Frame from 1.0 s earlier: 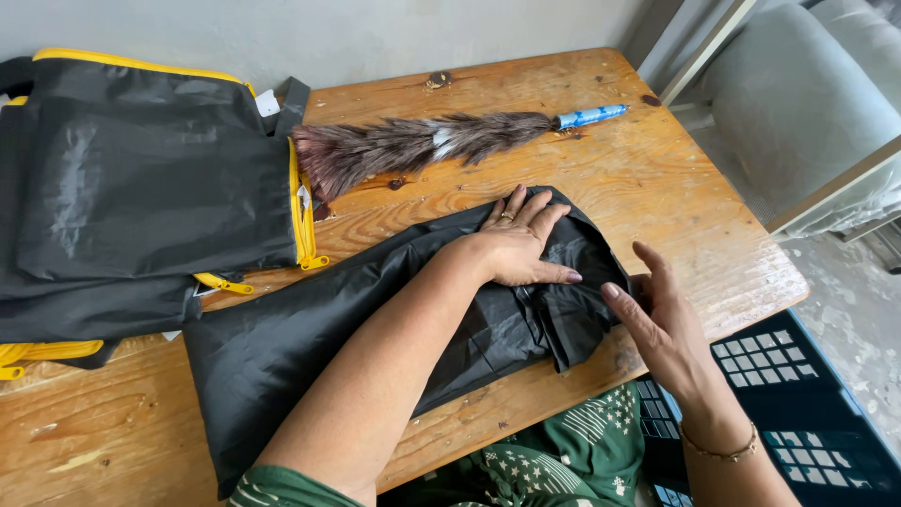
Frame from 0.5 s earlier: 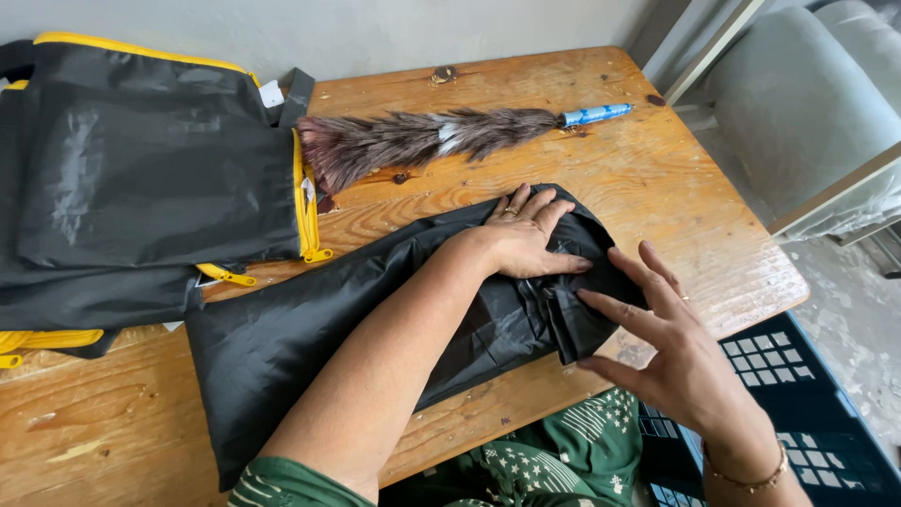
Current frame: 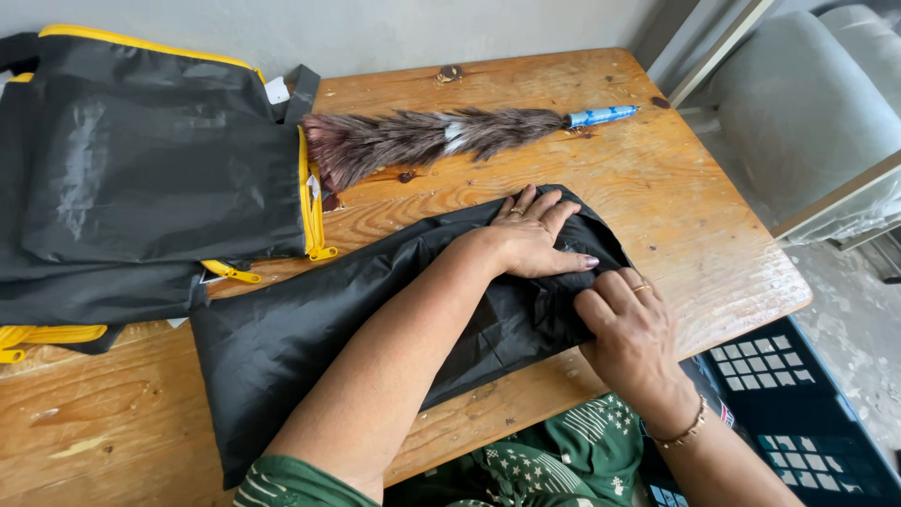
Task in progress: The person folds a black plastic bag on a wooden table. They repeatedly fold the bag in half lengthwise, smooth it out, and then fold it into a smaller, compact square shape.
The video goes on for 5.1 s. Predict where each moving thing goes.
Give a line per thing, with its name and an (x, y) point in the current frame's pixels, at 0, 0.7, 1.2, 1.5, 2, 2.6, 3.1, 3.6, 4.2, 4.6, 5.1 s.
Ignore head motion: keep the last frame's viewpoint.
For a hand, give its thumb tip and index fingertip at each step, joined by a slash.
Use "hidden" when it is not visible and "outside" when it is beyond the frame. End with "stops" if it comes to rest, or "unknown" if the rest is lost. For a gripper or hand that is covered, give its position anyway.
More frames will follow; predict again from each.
plain black plastic bag: (472, 335) (474, 334) (474, 333) (471, 334) (474, 331) (476, 333) (492, 321) (473, 307) (484, 319) (481, 316) (494, 303)
left hand: (595, 264)/(576, 205) (592, 266)/(577, 207) (568, 259)/(580, 205) (583, 293)/(579, 207) (569, 305)/(579, 205) (567, 297)/(575, 202) (583, 261)/(587, 169) (588, 205)/(568, 209) (564, 218)/(539, 216) (563, 203)/(546, 207) (567, 198)/(545, 207)
right hand: (591, 304)/(588, 313) (569, 342)/(568, 319) (577, 298)/(580, 300) (569, 338)/(561, 325) (608, 264)/(611, 271) (579, 295)/(604, 254) (614, 267)/(635, 221) (609, 289)/(611, 225) (587, 300)/(538, 276) (489, 384)/(506, 311) (499, 358)/(525, 282)

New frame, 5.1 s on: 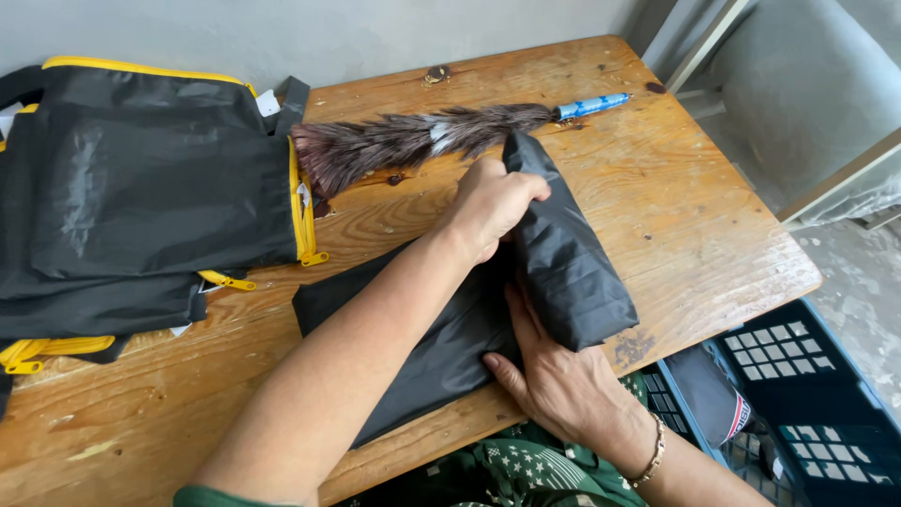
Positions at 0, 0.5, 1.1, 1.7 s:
plain black plastic bag: (479, 303) (469, 312) (456, 312) (456, 311)
left hand: (547, 194)/(527, 204) (520, 215)/(515, 210) (496, 162)/(507, 190) (483, 163)/(464, 205)
right hand: (485, 357)/(508, 280) (519, 385)/(524, 338) (499, 322)/(509, 249) (500, 334)/(504, 263)

